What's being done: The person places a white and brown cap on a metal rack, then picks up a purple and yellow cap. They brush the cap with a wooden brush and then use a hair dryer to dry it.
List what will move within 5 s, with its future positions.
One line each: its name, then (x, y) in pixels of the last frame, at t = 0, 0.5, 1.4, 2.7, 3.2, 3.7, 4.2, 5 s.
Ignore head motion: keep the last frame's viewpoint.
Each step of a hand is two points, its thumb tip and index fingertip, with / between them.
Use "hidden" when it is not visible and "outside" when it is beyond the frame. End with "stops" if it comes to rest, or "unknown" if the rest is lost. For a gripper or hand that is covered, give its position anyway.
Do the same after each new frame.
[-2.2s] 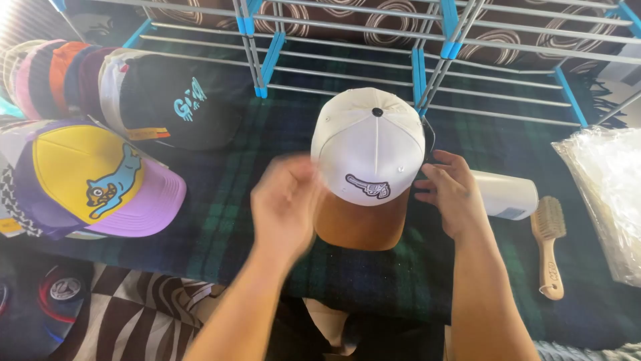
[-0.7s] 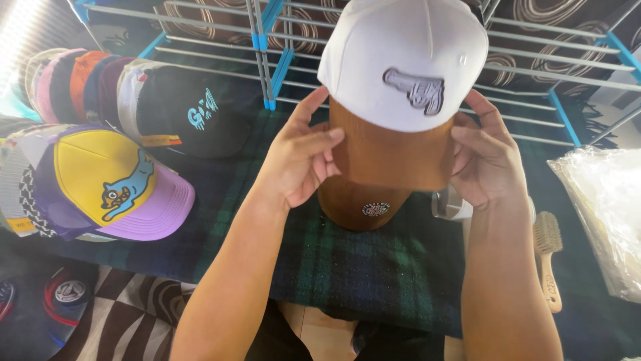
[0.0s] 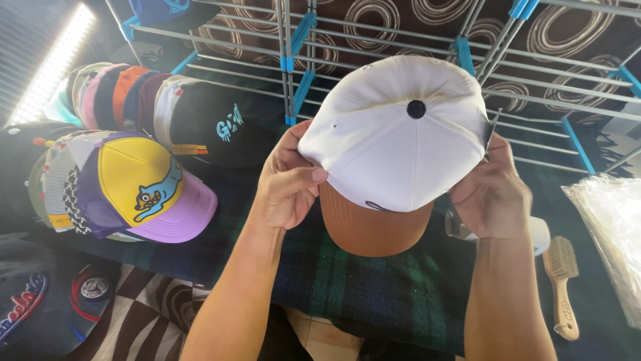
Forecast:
white cap with brown brim: (394, 150) (380, 176) (368, 190) (317, 213) (241, 183) (136, 56) outside outside
left hand: (325, 175)/(319, 126) (311, 189)/(311, 154) (288, 175)/(313, 141) (268, 140)/(282, 138) (170, 106)/(185, 102) outside outside outside
right hand: (470, 179)/(479, 133) (458, 150)/(440, 145) (453, 116)/(448, 115) (345, 111)/(334, 105) (326, 96)/(290, 118) (234, 83)/(225, 69) (221, 13)/(220, 6) outside

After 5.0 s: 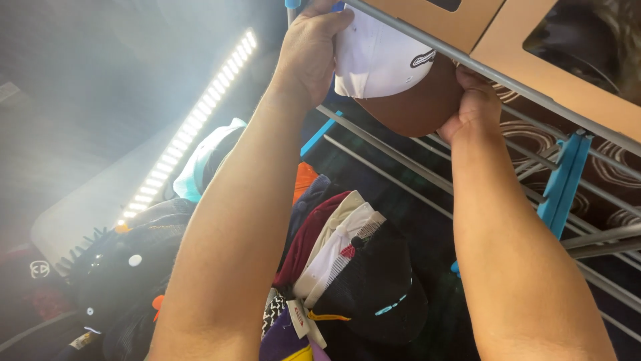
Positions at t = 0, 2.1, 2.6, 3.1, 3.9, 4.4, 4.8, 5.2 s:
white cap with brown brim: (393, 65) hidden (394, 173) stops
purple and yellow cap: (290, 339) (290, 339) outside outside outside outside outside outside
left hand: (348, 19)/outside outside outside outside outside outside outside outside
right hand: (455, 70)/(454, 61) (412, 179)/(410, 188) outside outside outside outside outside unknown

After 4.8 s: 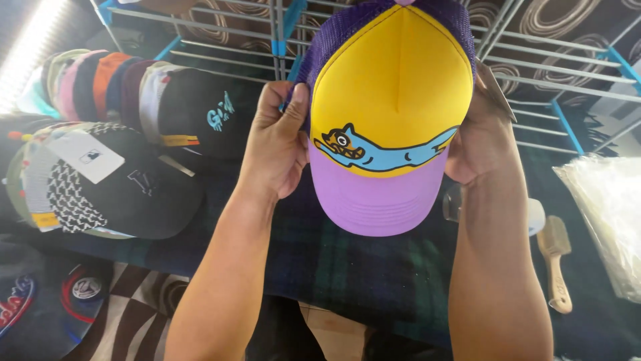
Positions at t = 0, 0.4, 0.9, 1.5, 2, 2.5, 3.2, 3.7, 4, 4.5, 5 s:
purple and yellow cap: (389, 115) (411, 125) (431, 160) (408, 172) (406, 173) (404, 169) (405, 176) (400, 173) (398, 170) (394, 172) (393, 173)
left hand: (302, 92)/(301, 102) (332, 89)/(330, 97) (353, 113)/(345, 113) (367, 117)/(355, 97) (375, 107)/(374, 99) (368, 125)/(374, 129) (344, 155)/(338, 156) (350, 143)/(351, 132) (357, 114)/(353, 124) (357, 128)/(362, 136) (352, 130)/(362, 126)
right hand: (436, 91)/(448, 57) (495, 92)/(488, 95) (514, 106)/(501, 126) (446, 131)/(461, 110) (447, 130)/(442, 113) (450, 165)/(441, 158) (444, 172)/(439, 170) (441, 161)/(438, 158) (440, 163)/(436, 158) (446, 192)/(442, 184) (447, 164)/(439, 153)

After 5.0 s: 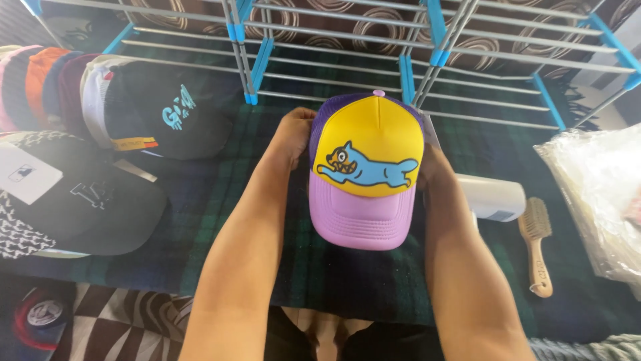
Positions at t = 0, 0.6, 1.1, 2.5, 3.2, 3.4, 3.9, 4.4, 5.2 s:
purple and yellow cap: (368, 166) (370, 168) (369, 169) (369, 172) (368, 174) (369, 178) (368, 180) (370, 178) (365, 182)
left hand: (320, 122)/(332, 117) (331, 100)/(345, 99) (331, 95)/(347, 117) (301, 163)/(305, 153) (325, 194)/(312, 182) (317, 155)/(308, 144) (311, 178)/(312, 171) (311, 179)/(313, 170) (333, 124)/(333, 116)
right hand: (425, 152)/(418, 140) (430, 139)/(431, 136) (424, 161)/(422, 156) (413, 204)/(419, 184) (412, 201)/(412, 196) (412, 198)/(414, 193) (406, 203)/(407, 200) (406, 205)/(407, 202) (406, 123)/(400, 112)

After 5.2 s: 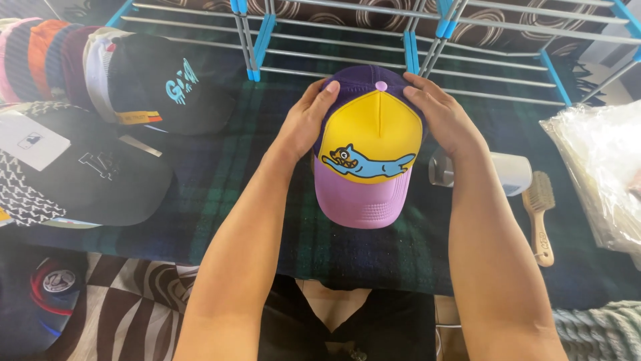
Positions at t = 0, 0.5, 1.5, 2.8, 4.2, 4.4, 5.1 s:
wooden brush: (539, 216) (539, 216) (362, 201) (367, 168) (360, 180) (381, 120) (387, 190)
left hand: (336, 83)/(336, 81) (301, 127)/(304, 123) (318, 221)/(317, 206) (324, 192)/(317, 175) (322, 196)/(319, 182) (321, 195)/(319, 182) (320, 192)/(316, 176)
right hand: (409, 84)/(403, 76) (552, 210)/(573, 209) (399, 213)/(380, 197) (401, 168)/(383, 159) (396, 182)/(370, 175) (425, 125)/(406, 117) (421, 181)/(407, 172)

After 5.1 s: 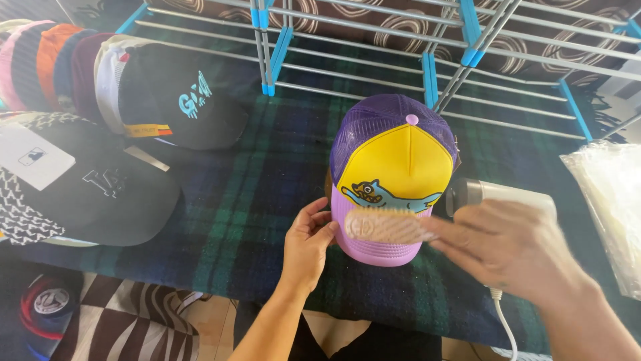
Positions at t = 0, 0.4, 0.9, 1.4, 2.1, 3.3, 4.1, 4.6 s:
wooden brush: (411, 228) (432, 206) (426, 179) (485, 125) (400, 150) (345, 101) (404, 66) (448, 78)
left hand: (336, 221)/(332, 202) (336, 219)/(335, 202) (335, 219)/(335, 202) (332, 219)/(331, 201) (336, 219)/(337, 201) (382, 244)/(369, 209) (376, 238)/(366, 203) (385, 226)/(376, 187)
right hand: (450, 222)/(435, 212) (472, 215)/(472, 200) (468, 182)/(467, 176) (500, 161)/(505, 144) (439, 151)/(429, 130) (353, 89)/(373, 93) (425, 69)/(426, 71) (465, 90)/(460, 93)

